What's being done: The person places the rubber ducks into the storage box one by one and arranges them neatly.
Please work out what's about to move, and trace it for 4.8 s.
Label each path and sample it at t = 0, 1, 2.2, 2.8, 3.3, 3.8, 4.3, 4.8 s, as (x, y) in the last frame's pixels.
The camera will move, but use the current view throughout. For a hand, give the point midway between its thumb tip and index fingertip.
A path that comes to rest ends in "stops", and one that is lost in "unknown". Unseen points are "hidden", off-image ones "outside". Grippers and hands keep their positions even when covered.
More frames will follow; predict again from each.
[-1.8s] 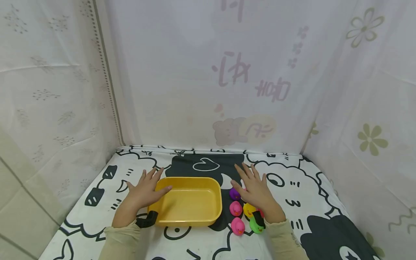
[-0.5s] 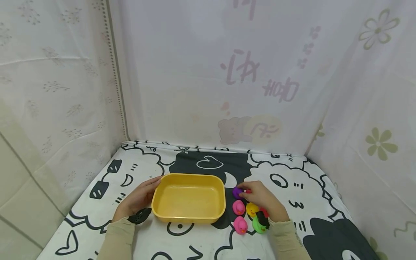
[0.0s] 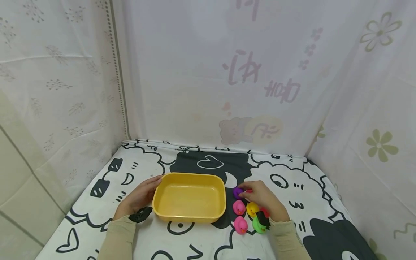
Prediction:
purple rubber duck: (238, 193) (237, 186) (202, 180) (183, 182) (175, 187) (173, 190) stops
right hand: (233, 193) (233, 186) (197, 179) (176, 181) (168, 185) (164, 191) (165, 190) (171, 182)

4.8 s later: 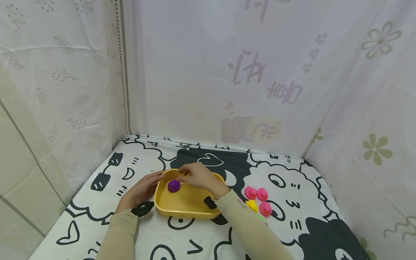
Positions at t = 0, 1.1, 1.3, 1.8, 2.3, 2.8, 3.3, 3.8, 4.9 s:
pink rubber duck: (250, 193) (250, 193) (250, 193) (250, 193) (251, 192) (251, 193) (251, 192) (247, 184) (204, 168)
right hand: (172, 177) (240, 175) (244, 179) (245, 188) (246, 192) (248, 194) (248, 193) (243, 183) (199, 168)

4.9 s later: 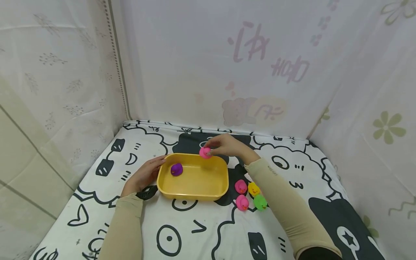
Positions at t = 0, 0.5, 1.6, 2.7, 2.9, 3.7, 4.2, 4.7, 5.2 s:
pink rubber duck: (205, 152) (190, 165) (190, 170) stops
right hand: (200, 152) (184, 164) (183, 170) (186, 167) (187, 166) (199, 161) (217, 159) (238, 163) (257, 168)

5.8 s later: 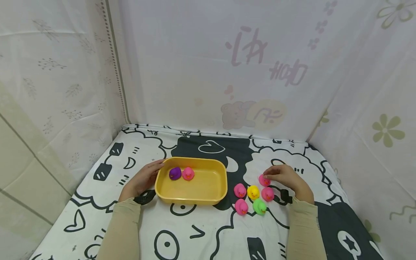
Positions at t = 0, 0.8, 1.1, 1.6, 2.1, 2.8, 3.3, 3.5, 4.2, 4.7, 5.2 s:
pink rubber duck: (265, 180) (264, 180) (264, 180) (264, 180) (263, 180) (260, 177) (253, 169) (248, 167) (220, 167) (208, 169) (203, 173)
right hand: (260, 177) (260, 179) (261, 179) (260, 179) (259, 177) (256, 175) (250, 168) (244, 166) (214, 166) (200, 169) (196, 172)

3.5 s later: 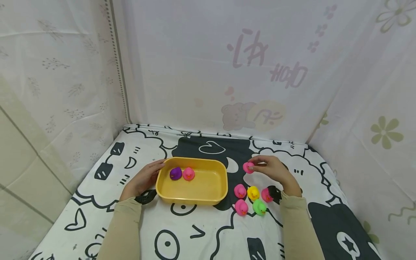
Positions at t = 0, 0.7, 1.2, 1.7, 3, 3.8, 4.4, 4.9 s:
pink rubber duck: (248, 168) (221, 167) (208, 170) (204, 173) stops
right hand: (244, 167) (215, 167) (201, 169) (196, 172) (194, 175) (194, 175) (202, 170) (226, 167)

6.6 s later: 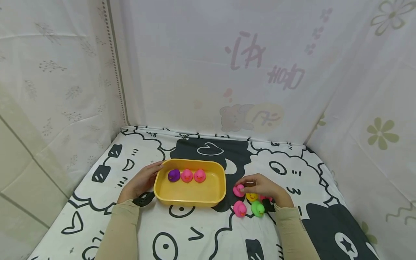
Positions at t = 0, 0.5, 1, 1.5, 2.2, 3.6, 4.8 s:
pink rubber duck: (239, 191) (239, 190) (239, 189) (239, 188) (240, 183) (215, 174) (211, 177)
right hand: (234, 190) (235, 189) (235, 188) (236, 187) (237, 182) (209, 173) (205, 179)

